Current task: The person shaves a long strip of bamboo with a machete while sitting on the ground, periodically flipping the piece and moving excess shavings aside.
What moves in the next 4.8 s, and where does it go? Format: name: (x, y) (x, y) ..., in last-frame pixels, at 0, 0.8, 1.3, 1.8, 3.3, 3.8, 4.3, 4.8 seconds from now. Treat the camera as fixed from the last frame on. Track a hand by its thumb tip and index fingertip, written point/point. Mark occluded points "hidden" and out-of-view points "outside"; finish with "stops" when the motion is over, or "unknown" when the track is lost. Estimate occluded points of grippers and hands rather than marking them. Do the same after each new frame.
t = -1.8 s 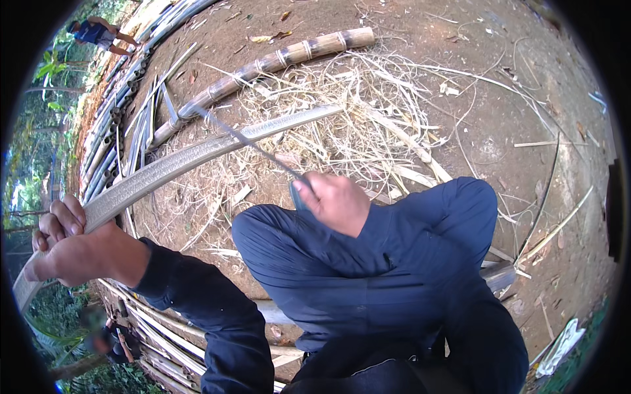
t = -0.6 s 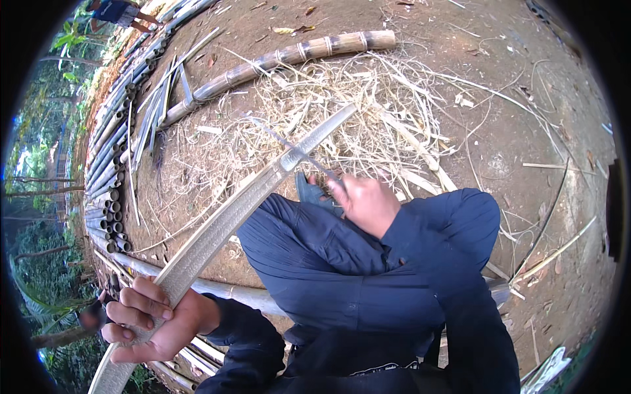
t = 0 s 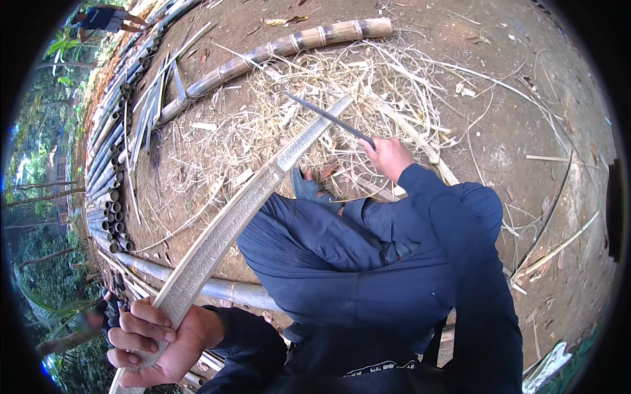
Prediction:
long flat bamboo strip: (246, 202) (256, 193) (256, 191) (253, 188) (116, 203) (229, 73) (354, 134) (348, 128)
machete: (335, 120) (326, 109) (344, 102) (333, 111) (394, 170) stops
left hand: (125, 385)/(142, 363) (114, 381)/(130, 361) (113, 374)/(129, 353) (110, 353)/(133, 344) unknown
right hand: (355, 153)/(368, 158) (352, 140)/(364, 147) (367, 127)/(379, 137) (370, 128)/(378, 137) (332, 183)/(335, 150) (317, 187)/(312, 214) (353, 152)/(339, 172) (335, 159)/(336, 165)

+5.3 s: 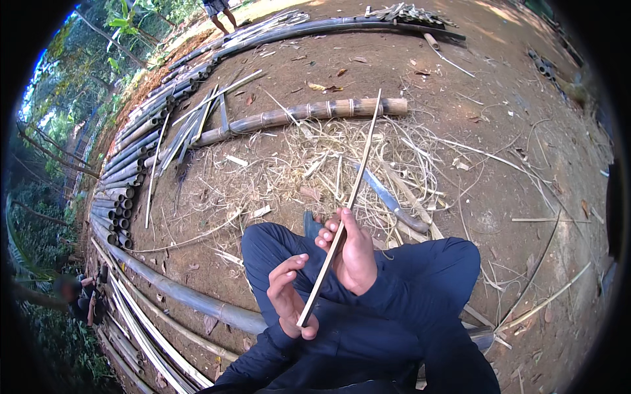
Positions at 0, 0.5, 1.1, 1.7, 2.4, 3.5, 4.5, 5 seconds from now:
long flat bamboo strip: (350, 202) (267, 197) (209, 161) (179, 161) (140, 234) (179, 257) (217, 223) (227, 221)
machete: (389, 202) (389, 202) (382, 191) (389, 189) (209, 166) (197, 209) (286, 178) (223, 235)
left hand: (309, 334)/(294, 273) (57, 306)/(118, 318) (44, 189)/(100, 194) (57, 176)/(103, 157) (83, 271)/(159, 235) (124, 322)/(182, 278) (113, 316)/(168, 289) (108, 316)/(163, 295)
right hand: (347, 209)/(336, 214) (335, 210)/(338, 215) (396, 212)/(402, 199) (400, 210)/(413, 209) (295, 302)/(269, 251) (305, 315)/(247, 276) (351, 259)/(327, 215) (329, 286)/(295, 253)

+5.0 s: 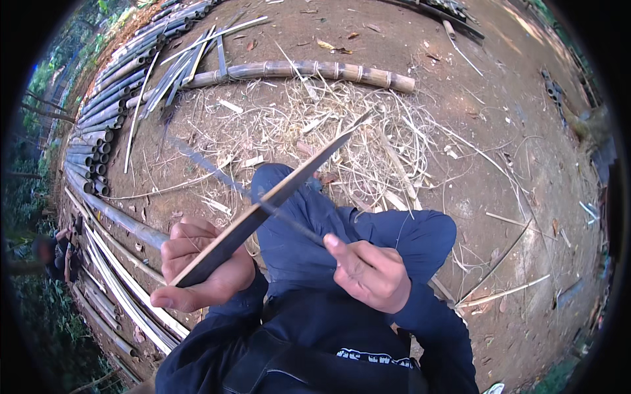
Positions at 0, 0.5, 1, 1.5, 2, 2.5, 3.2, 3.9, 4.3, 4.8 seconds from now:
long flat bamboo strip: (281, 192) (294, 184) (292, 168) (305, 137) (295, 134) (285, 140) (278, 134) (274, 128) (249, 110) (238, 149)
machete: (258, 200) (345, 135) (291, 154) (372, 113) (356, 103) (355, 111) (389, 102) (376, 137) (368, 143) (195, 183)
left hand: (152, 309)/(205, 269) (155, 310)/(208, 264) (130, 291)/(183, 258) (99, 245)/(153, 233) (99, 220)/(148, 215) (79, 227)/(117, 220) (93, 202)/(122, 176) (80, 205)/(94, 163) unknown
right hand: (351, 250)/(336, 224) (379, 203)/(374, 170) (362, 197)/(353, 166) (379, 159)/(377, 130) (378, 134)/(370, 111) (380, 146)/(374, 122) (395, 122)/(385, 105) (382, 170)/(390, 153) (374, 193)/(381, 176) (304, 244)/(291, 215)

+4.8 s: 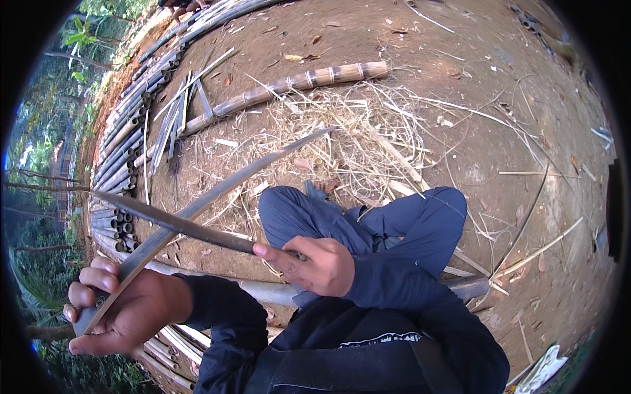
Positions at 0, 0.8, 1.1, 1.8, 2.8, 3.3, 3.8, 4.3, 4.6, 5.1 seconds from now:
long flat bamboo strip: (207, 199) (228, 197) (233, 196) (234, 190) (153, 176) (176, 115) (225, 71) (345, 51) (350, 109) (365, 163)
machete: (192, 230) (260, 176) (306, 150) (313, 124) (362, 156) (363, 159) stops
left hand: (79, 354)/(78, 305) (111, 361)/(109, 316) (105, 345)/(109, 310) (91, 323)/(97, 294) (46, 232)/(61, 216) unknown
right hand: (296, 258)/(267, 238) (318, 213)/(299, 187) (333, 188)/(322, 160) (335, 164)/(326, 141) (388, 180)/(390, 174) (359, 184)/(373, 152) (350, 216)/(351, 224) (339, 141)/(346, 153) (346, 141)/(343, 148) (368, 185)/(362, 191)

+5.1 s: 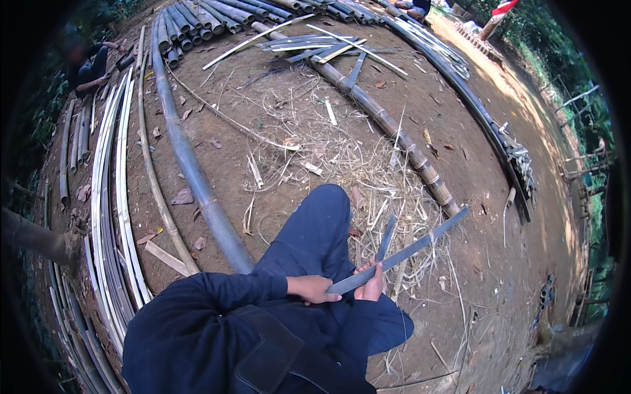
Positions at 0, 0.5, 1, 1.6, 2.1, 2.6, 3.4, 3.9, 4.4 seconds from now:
long flat bamboo strip: (402, 255) (404, 265) (403, 267) (423, 283) (423, 293) (427, 289) stops
left hand: (339, 298)/(323, 292) (223, 226)/(229, 235) (204, 250)/(205, 251) (359, 230)/(355, 230) (330, 274)/(343, 258) (340, 271)/(340, 257) (341, 271)/(340, 260) stops
right hand: (381, 264)/(371, 261) (375, 279)/(364, 278) (369, 284)/(359, 283) (368, 313)/(375, 317) (371, 321)/(376, 325) (378, 318)/(377, 323) stops

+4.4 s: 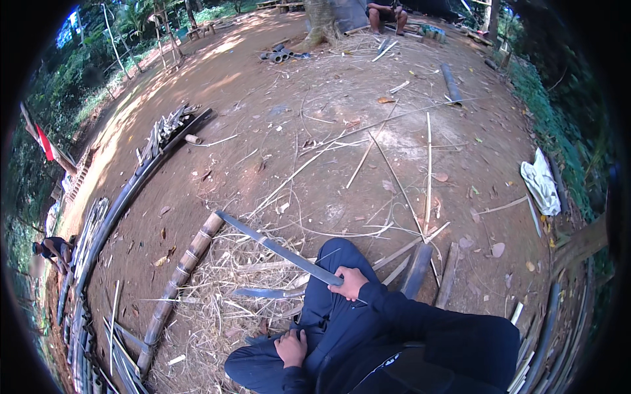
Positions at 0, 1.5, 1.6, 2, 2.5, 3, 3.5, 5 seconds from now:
long flat bamboo strip: (280, 250) outside outside outside outside outside (116, 381) (128, 373)
machete: (268, 294) (268, 294) (268, 294) (269, 293) (267, 291) (267, 290) (260, 281) (210, 337)
right hand: (331, 288)/(339, 281) (282, 320)/(285, 321) (303, 305)/(305, 305) (295, 300)/(295, 292) (297, 298)/(291, 285) (293, 297)/(291, 285) (284, 295)/(294, 293) (254, 353)/(256, 344)

